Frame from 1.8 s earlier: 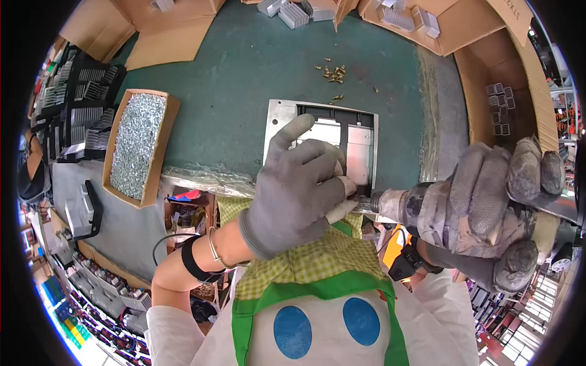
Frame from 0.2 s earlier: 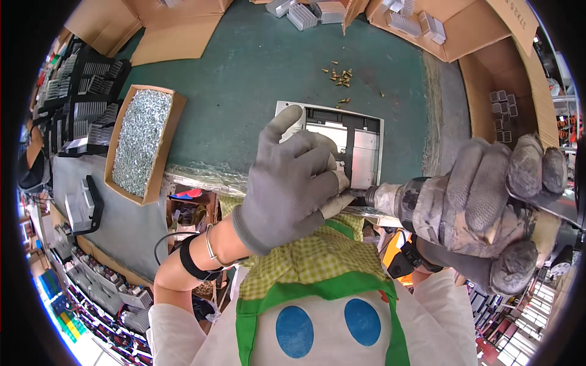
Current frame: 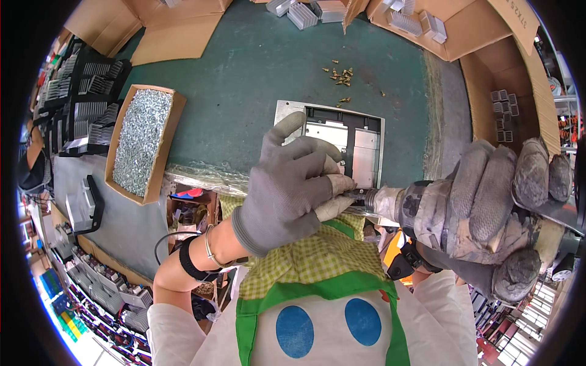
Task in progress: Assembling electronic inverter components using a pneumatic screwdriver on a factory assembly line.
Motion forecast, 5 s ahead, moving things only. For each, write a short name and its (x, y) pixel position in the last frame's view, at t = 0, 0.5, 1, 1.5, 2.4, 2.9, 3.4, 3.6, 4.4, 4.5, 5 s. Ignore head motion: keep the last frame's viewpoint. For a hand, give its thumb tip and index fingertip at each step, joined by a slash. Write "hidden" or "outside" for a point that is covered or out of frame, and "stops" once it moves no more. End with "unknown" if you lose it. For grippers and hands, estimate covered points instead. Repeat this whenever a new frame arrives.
pneumatic screwdriver: (467, 216) (446, 101) (436, 85) (458, 107) (474, 173) (461, 136) (433, 83) (422, 74) (460, 169) (471, 174) (450, 196)
left hand: (344, 203)/(341, 184) (327, 154)/(314, 90) (317, 151)/(308, 94) (332, 152)/(323, 97) (348, 176)/(330, 157) (344, 166)/(324, 98) (320, 153)/(313, 94) (322, 151)/(311, 94) (334, 181)/(329, 152) (335, 181)/(329, 154) (328, 199)/(328, 164)
right hand: (491, 261)/(520, 164) (434, 145)/(427, 72) (397, 99)/(394, 59) (502, 107)/(459, 14) (500, 287)/(550, 149) (509, 199)/(509, 66) (406, 99)/(422, 44) (398, 95)/(417, 49) (521, 259)/(515, 107) (529, 257)/(526, 105) (490, 276)/(493, 113)

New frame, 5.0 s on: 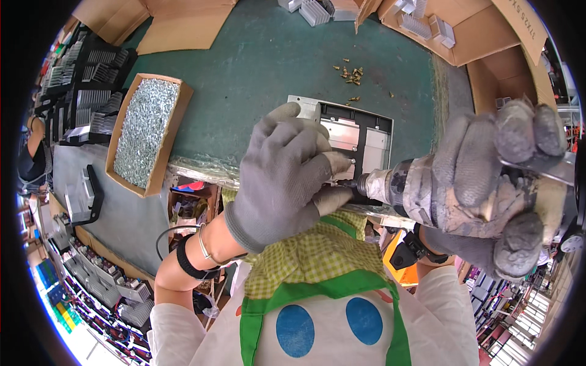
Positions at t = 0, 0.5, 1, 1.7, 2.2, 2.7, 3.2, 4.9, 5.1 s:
pneumatic screwdriver: (467, 197) (446, 190) (445, 195) (461, 102) outside stops
black frame assembly with heat sinks: (353, 154) (347, 152) (344, 149) (209, 150) (182, 102) (360, 181) (342, 178) (346, 159) (343, 168)
left hand: (337, 197)/(340, 161) (325, 211)/(335, 151) (331, 206)/(337, 149) (183, 180)/(169, 173) (176, 169)/(185, 154) (338, 216)/(344, 184) (322, 177)/(322, 160) (332, 187)/(332, 160) (329, 179)/(336, 157)
right hand: (499, 274)/(509, 122) (481, 271)/(480, 118) (461, 260)/(447, 115) (458, 95)/(464, 79) (283, 202)/(305, 73) (372, 146)/(340, 131) (445, 138)/(439, 129) (498, 148)/(499, 159) (495, 151)/(496, 160)

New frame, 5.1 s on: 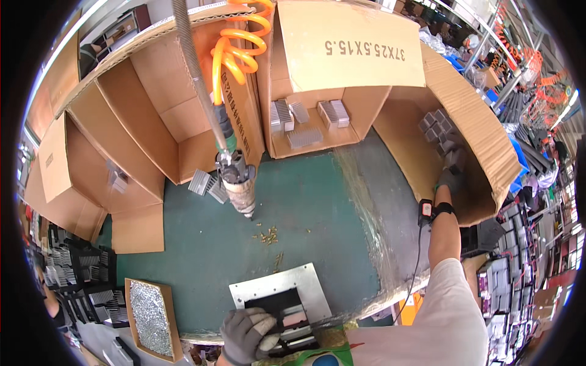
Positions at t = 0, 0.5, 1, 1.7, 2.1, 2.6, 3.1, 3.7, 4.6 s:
pneumatic screwdriver: (237, 181) (237, 181) (237, 181) (237, 181) (237, 181) (237, 181) (241, 176) (272, 304) (279, 327)
black frame assembly with heat sinks: (282, 324) (285, 324) (285, 324) (284, 323) (292, 336) (303, 340) (292, 342) stops
long aluminium heat sink: hidden (449, 165) (352, 202) (324, 218) stops
long aluminium heat sink: hidden hidden (410, 155) (390, 163) (343, 242) (356, 210) stops
brass standoff screw: hidden hidden hidden hidden hidden hidden hidden (263, 278) (263, 294)
left hand: (278, 331)/(274, 318) (281, 330)/(273, 319) (280, 329)/(271, 319) (279, 329)/(272, 319) (287, 354)/(288, 347) (297, 358)/(298, 350) (256, 238)/(257, 224) (240, 281)/(259, 277) (249, 284)/(268, 296)
right hand: (446, 165)/(452, 171) (436, 166)/(445, 166) (357, 215)/(365, 192) (388, 174)/(391, 142) (357, 267)/(328, 222) (331, 310)/(290, 296) (237, 199)/(234, 173) (330, 309)/(311, 177) (329, 324)/(312, 233)

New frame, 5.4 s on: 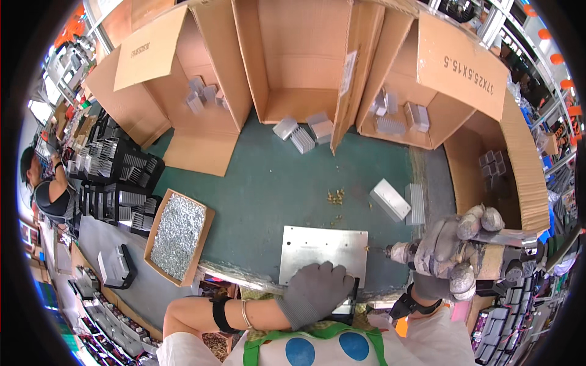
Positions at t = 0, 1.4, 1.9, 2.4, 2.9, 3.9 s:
pneumatic screwdriver: (458, 257) (394, 305) (391, 305) (412, 268) (400, 279) (363, 291)
black frame assembly with heat sinks: (341, 304) (327, 303) (326, 304) (321, 303) (321, 303) (327, 300)
left hand: (340, 291)/(338, 283) (340, 298)/(328, 280) (342, 299)/(335, 277) (325, 246)/(339, 227) (330, 270)/(335, 230) (315, 290)/(307, 272)
right hand: (462, 282)/(490, 211) (373, 310)/(395, 265) (371, 296)/(384, 256) (443, 280)/(461, 200) (434, 290)/(450, 210) (344, 293)/(358, 237)

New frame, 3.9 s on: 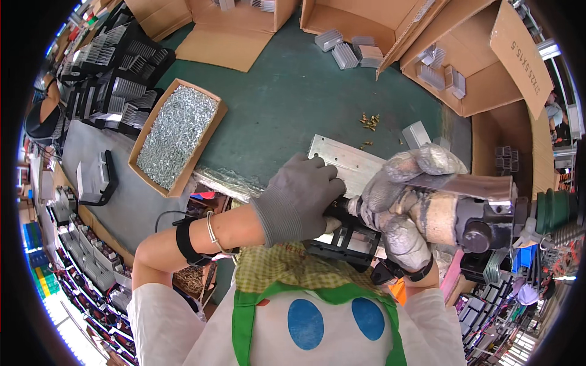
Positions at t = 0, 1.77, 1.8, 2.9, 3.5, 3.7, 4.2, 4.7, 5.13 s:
pneumatic screwdriver: (440, 217) (475, 151) (472, 150) (426, 82) stops
black frame assembly with heat sinks: (344, 234) (90, 156) (91, 154) (82, 156) stops
small finned aluminium heat sink: hidden hidden hidden outside (245, 16) (245, 59) (317, 177) (321, 191) (336, 204)
small finned aluminium heat sink: (329, 39) (329, 39) (329, 39) (327, 39) (297, 74) (329, 146) (371, 174) (372, 175) (356, 176)
left hand: (334, 219)/(330, 196) (78, 155)/(80, 157) (79, 154)/(80, 155) (262, 18)/(266, 6) (252, 23)/(246, 14) (244, 59)/(244, 58) (310, 199)/(326, 168) (310, 203)/(322, 173) (320, 221)/(335, 199)
right hand: (391, 223)/(415, 160) (463, 136)/(466, 130) (461, 134)/(465, 129) (327, 53)/(323, 35) (300, 89)/(302, 64) (322, 162)/(324, 130) (356, 183)/(377, 150) (360, 189)/(369, 155) (357, 190)/(368, 171)

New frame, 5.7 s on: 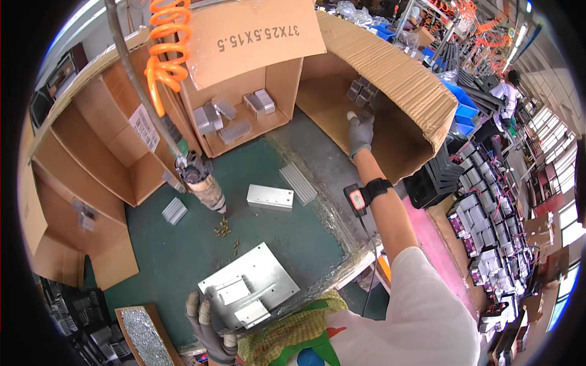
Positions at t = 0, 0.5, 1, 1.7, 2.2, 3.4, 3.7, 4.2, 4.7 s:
medium finned aluminium heat sink: (235, 131) (235, 131) (229, 136) (273, 287) (269, 285) stops
black plastic frame: hidden hidden hidden hidden hidden (408, 223) (253, 294) (248, 299) (254, 293)
left hand: (235, 330)/(205, 298) (210, 315)/(201, 283) (208, 324)/(190, 287) (228, 294)/(222, 278) (237, 288)/(225, 275) (222, 292)/(222, 280) (202, 306)/(193, 278) (237, 315)/(206, 286) (248, 306)/(206, 278)
right hand: (348, 112)/(359, 109) (308, 158)/(314, 144) (241, 137)/(236, 123) (284, 292)/(261, 287) (290, 275)/(260, 275) (429, 211)/(425, 198) (294, 287)/(269, 261) (271, 293)/(267, 257) (275, 279)/(271, 244)

